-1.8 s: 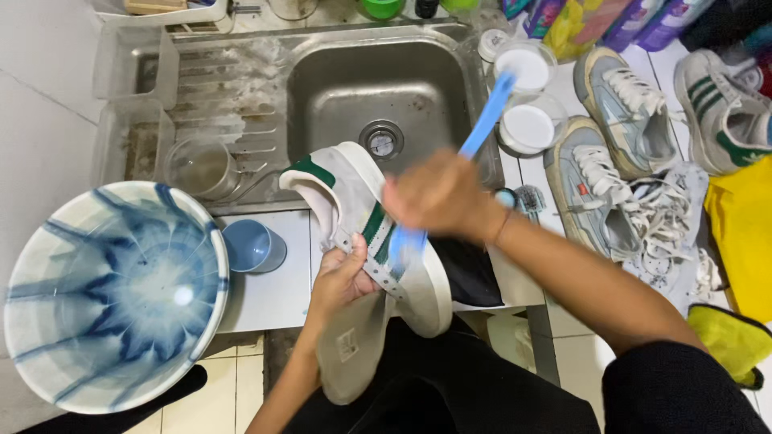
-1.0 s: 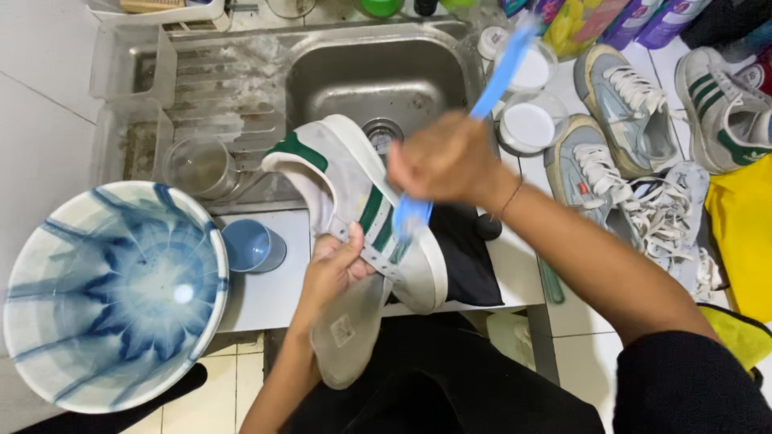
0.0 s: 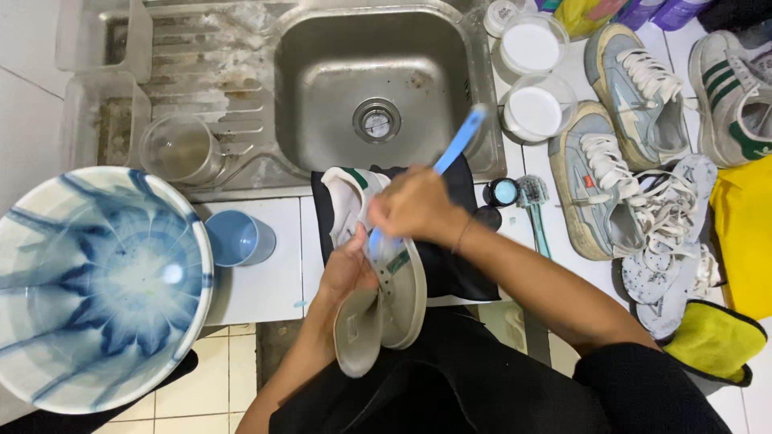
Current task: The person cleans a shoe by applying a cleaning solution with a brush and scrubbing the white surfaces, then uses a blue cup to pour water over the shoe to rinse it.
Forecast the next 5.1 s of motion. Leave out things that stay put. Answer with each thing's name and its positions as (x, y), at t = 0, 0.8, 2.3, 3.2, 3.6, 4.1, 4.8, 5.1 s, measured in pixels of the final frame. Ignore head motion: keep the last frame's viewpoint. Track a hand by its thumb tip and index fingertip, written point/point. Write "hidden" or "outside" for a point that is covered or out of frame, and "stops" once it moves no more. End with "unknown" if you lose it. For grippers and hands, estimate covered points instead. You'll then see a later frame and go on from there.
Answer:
white sneaker with green stripes, unlaced: (380, 259) (386, 230) (374, 211) (378, 187) stops
blue long-handled scrub brush: (428, 178) (442, 142) (632, 177) (619, 213) (624, 210) (601, 197) (616, 217) (626, 221)
left hand: (356, 210)/(388, 214) (354, 197)/(401, 202) (365, 205)/(366, 207) (475, 215)/(479, 170) (510, 219)/(507, 171) (508, 210)/(500, 179) (515, 209)/(497, 171) (511, 214)/(495, 181)
right hand: (371, 202)/(392, 211) (385, 143)/(407, 160) (575, 141)/(579, 119) (686, 182)/(609, 157) (650, 191)/(589, 211) (597, 203)/(578, 203) (667, 207)/(616, 218) (682, 213)/(634, 227)

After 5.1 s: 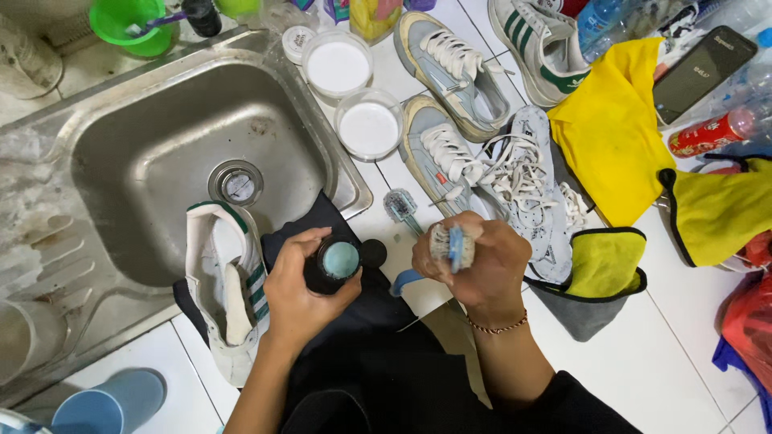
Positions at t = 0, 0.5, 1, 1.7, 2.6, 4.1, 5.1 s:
white sneaker with green stripes, unlaced: (228, 289) (228, 289) (228, 289) (228, 289) (228, 289) (228, 289) (227, 342)
blue long-handled scrub brush: (437, 259) (428, 254) (388, 249) (317, 265) (315, 268) (353, 264) (260, 298)
small black jar of blue cleaner: (334, 264) (358, 229) (365, 226) stops
left hand: (357, 269)/(324, 247) (368, 246)/(346, 217) (376, 274)/(388, 292) (309, 285)/(308, 297) (309, 284)/(300, 294) (251, 284)/(217, 276) (153, 335)/(195, 310)
right hand: (479, 232)/(446, 262) (451, 202)/(421, 181) (394, 228)/(372, 175) (320, 266)/(301, 210) (327, 232)/(303, 216) (365, 213)/(353, 192) (219, 311)/(196, 283)

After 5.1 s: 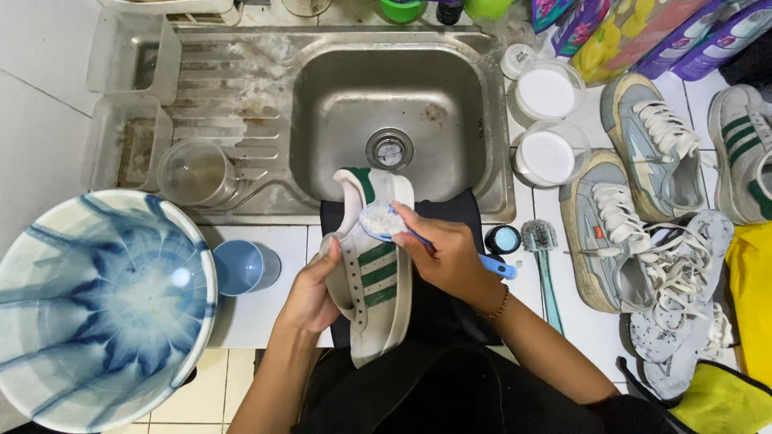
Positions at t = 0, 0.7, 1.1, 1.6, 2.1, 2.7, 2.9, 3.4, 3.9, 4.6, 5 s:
white sneaker with green stripes, unlaced: (374, 265) (375, 264) (374, 264) (365, 261) (361, 249) (367, 259) (369, 262) (368, 274) (377, 280) stops
blue long-handled scrub brush: (434, 245) (448, 236) (468, 188) (637, 117) (632, 82) (522, 159) (458, 183) (415, 195) (416, 205) (447, 189) (443, 203)
left hand: (340, 228)/(367, 228) (337, 240)/(366, 238) (334, 242)/(364, 240) (322, 245)/(346, 237) (318, 238)/(334, 240) (321, 235)/(361, 237) (328, 234)/(366, 237) (329, 237)/(372, 237) (331, 239)/(372, 234) (326, 243)/(367, 229) (334, 245)/(371, 240)
right hand: (398, 237)/(395, 206) (417, 237)/(417, 208) (415, 175)/(402, 175) (578, 103)/(577, 105) (587, 81)/(582, 89) (494, 152)/(492, 157) (406, 166)/(426, 195) (351, 214)/(374, 222) (362, 230)/(386, 232) (399, 194)/(420, 211) (398, 204)/(418, 214)

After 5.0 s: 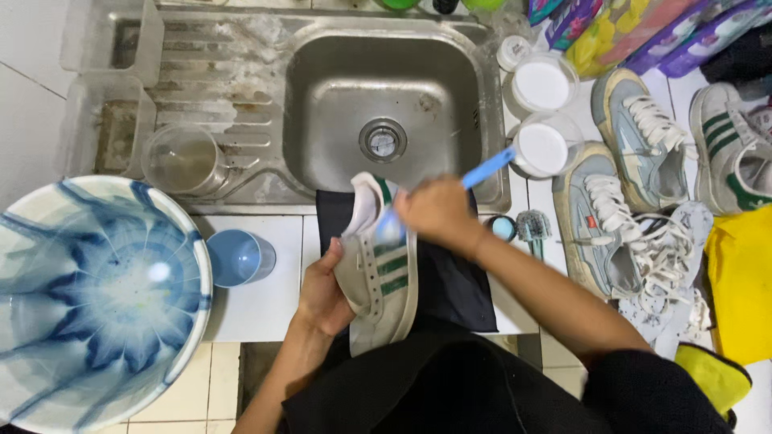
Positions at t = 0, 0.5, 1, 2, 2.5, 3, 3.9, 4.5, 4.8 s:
white sneaker with green stripes, unlaced: (381, 265) (381, 266) (380, 268) (382, 263) (375, 238) (354, 154) (378, 168) (367, 175) (367, 167)
blue long-handled scrub brush: (444, 193) (438, 195) (430, 206) (465, 196) (466, 161) (447, 238) (460, 223) (455, 204) (461, 206)
left hand: (336, 235)/(374, 230) (338, 233)/(377, 231) (338, 237)/(373, 234) (335, 235)/(367, 233) (299, 233)/(359, 213) (289, 143)/(346, 106) (349, 174)/(400, 161) (334, 154)/(385, 131) (339, 153)/(382, 131)
right hand: (399, 194)/(418, 204) (390, 203)/(405, 213) (378, 218)/(398, 228) (422, 195)/(435, 208) (432, 122)/(439, 172) (409, 224)/(394, 175) (432, 220)/(415, 154) (403, 186)/(405, 138) (406, 186)/(413, 127)

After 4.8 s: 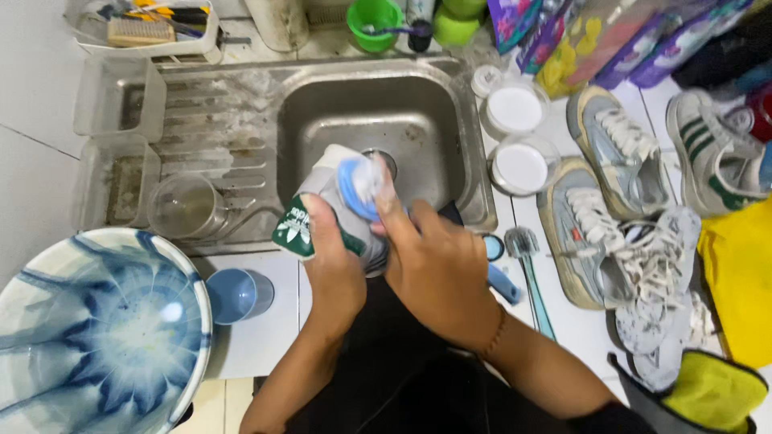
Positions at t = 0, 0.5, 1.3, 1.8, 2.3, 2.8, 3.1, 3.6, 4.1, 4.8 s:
white sneaker with green stripes, unlaced: (338, 207) (345, 196) (350, 202) (340, 214) (365, 217) (378, 246) (396, 247) (399, 265) (406, 265) (414, 261)
blue long-handled scrub brush: (428, 235) (427, 276) (432, 270) (424, 235) (545, 181) (480, 172) (490, 144) (492, 147) (489, 159) (502, 147)
left hand: (308, 198)/(351, 173) (296, 185)/(348, 166) (309, 195)/(346, 167) (322, 204)/(342, 188) (343, 137)/(368, 142) (384, 178)/(398, 227) (385, 193)/(387, 250) (400, 219)/(386, 237) (386, 206)/(374, 253) (399, 249)/(404, 242)
right hand: (378, 220)/(376, 169) (398, 282)/(383, 254) (396, 274)/(394, 258) (377, 226)/(376, 195) (566, 168)/(513, 216) (404, 191)/(444, 214) (433, 162)/(466, 182) (430, 166)/(466, 185) (443, 180)/(462, 203) (454, 152)/(482, 178)

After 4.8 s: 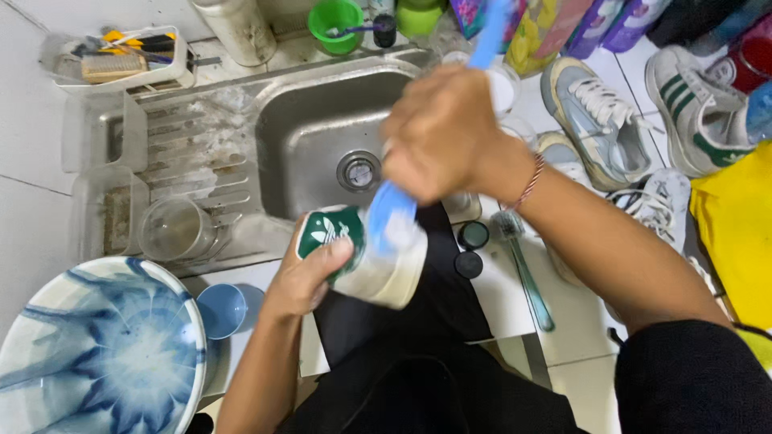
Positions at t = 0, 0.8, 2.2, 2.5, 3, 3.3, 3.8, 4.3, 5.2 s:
white sneaker with green stripes, unlaced: (368, 256) (327, 185) (336, 242) (329, 242) (328, 261) (353, 254) (361, 260) (372, 281) (385, 290)
blue long-handled scrub brush: (440, 133) (419, 232) (444, 190) (448, 210) (473, 188) (456, 208) (418, 197) (442, 304) (450, 329)
left hand: (348, 245)/(359, 239) (334, 130)/(313, 164) (291, 296)/(261, 305) (292, 319)/(261, 330) (192, 363)/(196, 345) (236, 338)/(254, 337) (330, 262)/(360, 247) (329, 280)/(376, 270) (349, 291)/(397, 294)
right hand: (394, 144)/(426, 166) (386, 231)/(378, 235) (409, 195)/(398, 187) (425, 218)/(384, 181) (451, 175)/(434, 164) (449, 165)/(454, 196) (372, 175)/(380, 165) (416, 312)/(407, 304) (415, 338)/(396, 321)

